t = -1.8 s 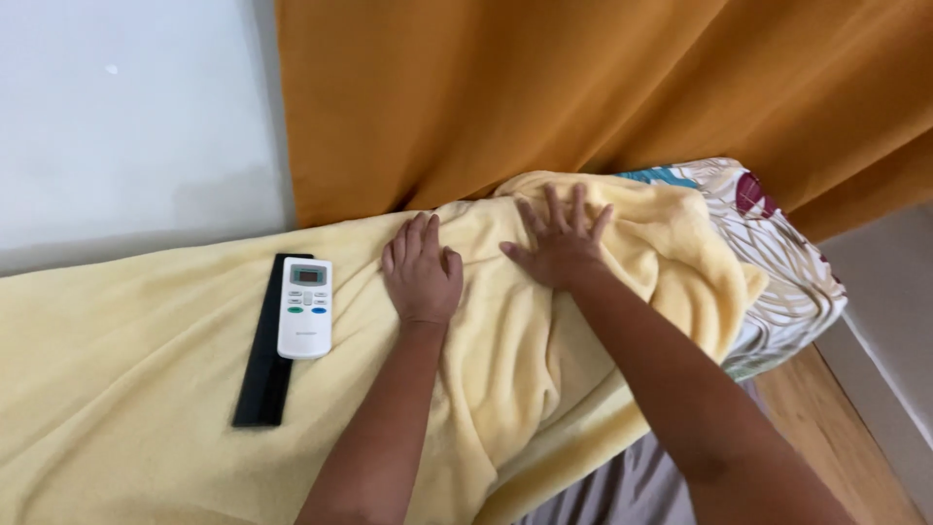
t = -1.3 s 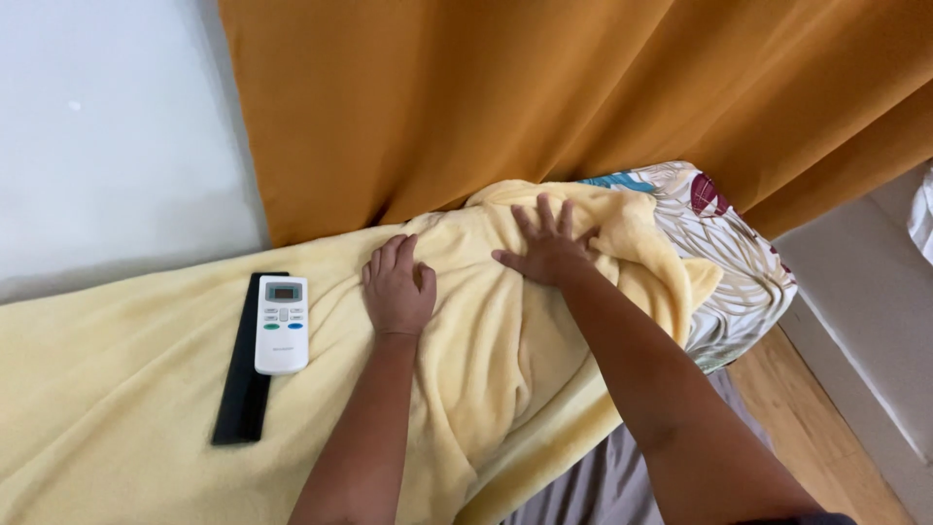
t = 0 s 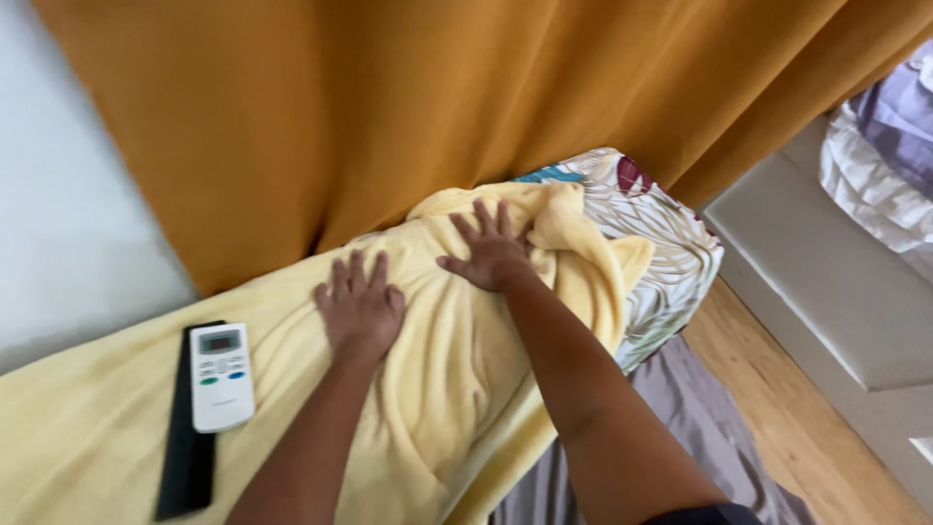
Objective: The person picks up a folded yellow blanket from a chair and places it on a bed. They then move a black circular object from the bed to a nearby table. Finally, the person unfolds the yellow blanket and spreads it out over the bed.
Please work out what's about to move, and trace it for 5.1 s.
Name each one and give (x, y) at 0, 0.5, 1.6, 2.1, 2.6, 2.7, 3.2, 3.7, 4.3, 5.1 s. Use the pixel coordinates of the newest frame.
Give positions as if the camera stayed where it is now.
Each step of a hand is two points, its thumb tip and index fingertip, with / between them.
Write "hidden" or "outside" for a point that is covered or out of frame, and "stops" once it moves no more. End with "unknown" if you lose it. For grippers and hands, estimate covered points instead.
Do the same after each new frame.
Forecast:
yellow fleece blanket: (382, 386) (329, 399) (358, 375) (347, 381) (356, 385) (359, 385) (338, 388) (346, 377) (353, 384) (366, 386)
left hand: (391, 290)/(379, 254) (345, 305)/(314, 268) (477, 259)/(469, 235) (458, 269)/(449, 232) (457, 261)/(449, 223) (452, 260)/(450, 226) (469, 246)/(438, 217) (496, 269)/(444, 232) (459, 254)/(430, 234) (455, 254)/(420, 237)
right hand: (437, 265)/(456, 213) (426, 282)/(405, 233) (552, 188)/(566, 177) (546, 171)/(572, 136) (540, 233)/(540, 246) (526, 217)/(517, 233) (559, 235)/(552, 220) (602, 160)/(609, 140) (498, 216)/(500, 177) (504, 221)/(500, 208)

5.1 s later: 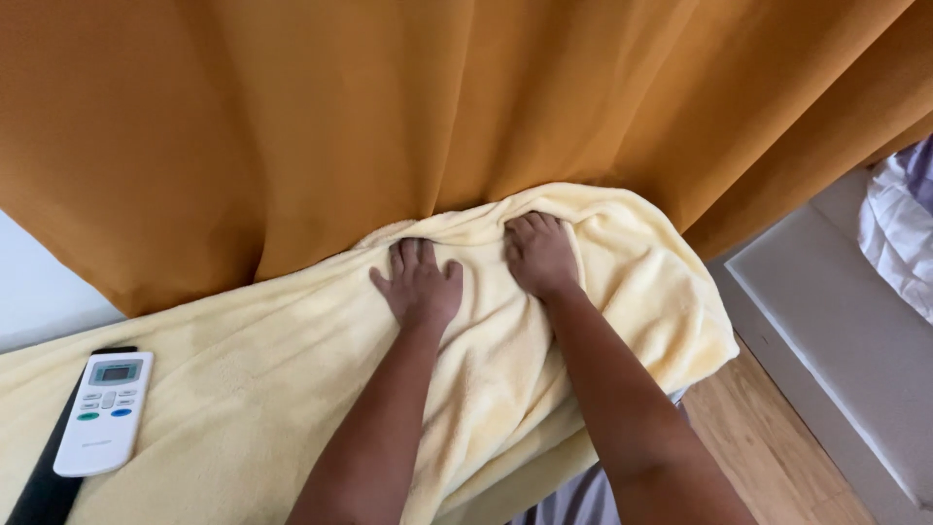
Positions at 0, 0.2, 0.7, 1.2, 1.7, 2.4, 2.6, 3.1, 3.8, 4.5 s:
yellow fleece blanket: (328, 379) (331, 381) (336, 405) (334, 435) (320, 445) (317, 441) (324, 437) (321, 458) (303, 458) (288, 436)
left hand: (450, 264)/(420, 238) (459, 267)/(424, 237) (473, 303)/(430, 277) (473, 306)/(432, 288) (460, 319)/(421, 301) (451, 326)/(410, 304) (456, 326)/(417, 305) (447, 335)/(413, 304) (432, 313)/(425, 267) (434, 290)/(399, 268)
right hand: (509, 240)/(509, 225) (511, 254)/(513, 219) (520, 298)/(529, 262) (477, 237)/(480, 229) (481, 258)/(484, 249) (490, 267)/(502, 240) (498, 256)/(512, 248) (564, 254)/(566, 239) (518, 241)/(527, 213) (577, 226)/(594, 209)

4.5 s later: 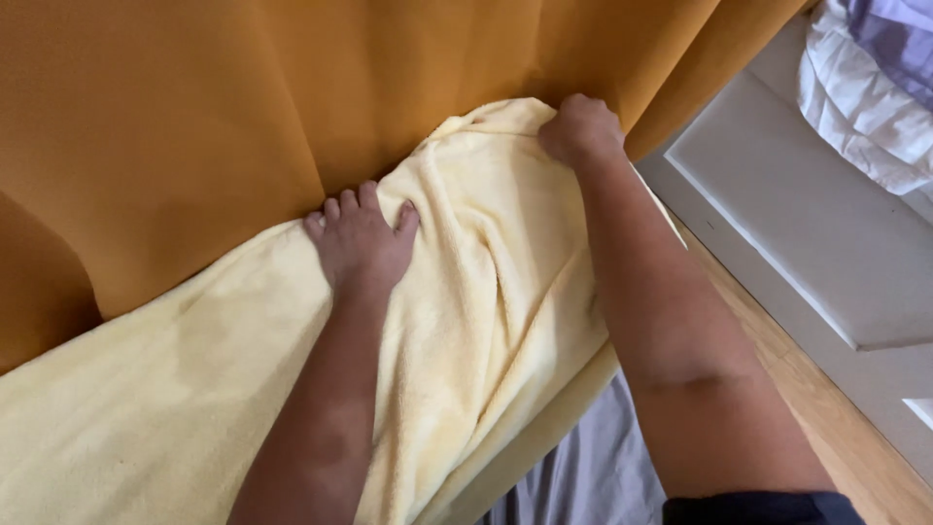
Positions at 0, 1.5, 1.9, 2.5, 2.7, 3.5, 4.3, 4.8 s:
yellow fleece blanket: (277, 365) (265, 342) (264, 357) (285, 370) (295, 367) (311, 360) (273, 344) (289, 361)
left hand: (407, 204)/(367, 187) (421, 179)/(394, 146) (433, 271)/(404, 220) (451, 269)/(402, 224) (453, 269)/(408, 224) (450, 257)/(428, 223) (438, 254)/(428, 223) (526, 325)/(490, 255)
right hand: (550, 127)/(567, 107) (488, 140)/(519, 98) (497, 180)/(521, 139) (514, 207)/(535, 170) (519, 212)/(538, 174) (532, 203)/(568, 156) (524, 197)/(558, 152) (533, 198)/(557, 156)

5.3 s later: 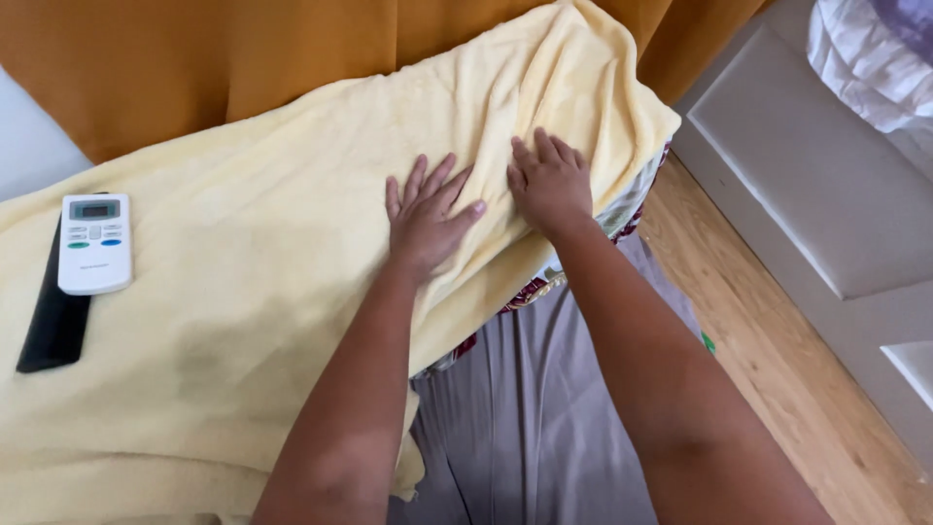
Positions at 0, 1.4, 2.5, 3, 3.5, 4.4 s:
yellow fleece blanket: (313, 255) (325, 232) stops
left hand: (483, 204)/(468, 164) (500, 188)/(481, 150) (498, 213)/(469, 148) (445, 208)/(465, 147) (454, 221)/(429, 161) (291, 275)/(304, 223)
right hand: (510, 165)/(515, 132) (556, 169)/(553, 178) (613, 113)/(630, 110) (542, 145)/(546, 102) (473, 158)/(485, 123) (337, 230)/(360, 171)

